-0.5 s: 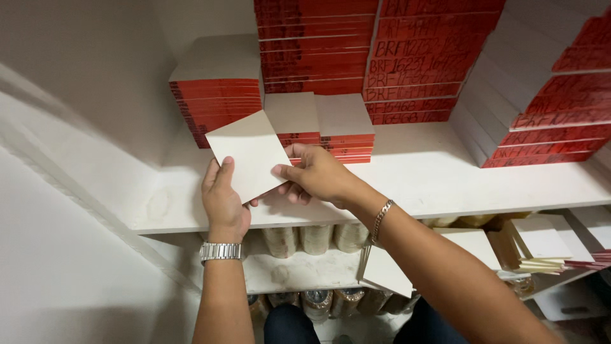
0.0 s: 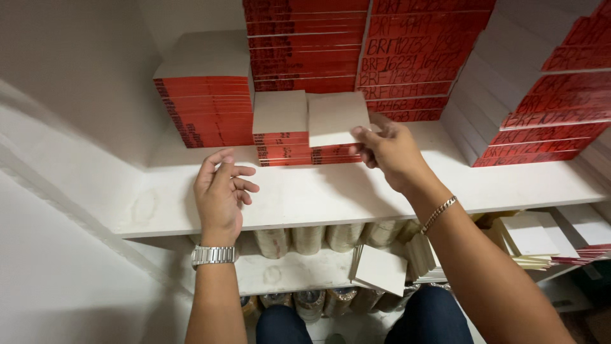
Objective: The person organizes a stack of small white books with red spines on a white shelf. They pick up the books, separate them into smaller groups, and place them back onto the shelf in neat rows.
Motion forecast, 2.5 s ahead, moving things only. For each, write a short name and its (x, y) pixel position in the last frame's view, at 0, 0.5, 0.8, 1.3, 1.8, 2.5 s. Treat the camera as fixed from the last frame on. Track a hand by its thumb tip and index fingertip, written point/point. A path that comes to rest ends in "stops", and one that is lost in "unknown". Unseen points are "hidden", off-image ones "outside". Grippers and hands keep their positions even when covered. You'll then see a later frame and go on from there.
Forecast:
left hand: (229, 160)/(231, 152) (273, 150)/(250, 134) (265, 136)/(255, 120) (266, 139)/(257, 122) (266, 139)/(260, 119) (274, 148)/(257, 123)
right hand: (353, 131)/(362, 118) (353, 143)/(368, 116) (345, 135)/(364, 107) (339, 134)/(357, 111) (338, 137)/(366, 109) (349, 133)/(361, 113)

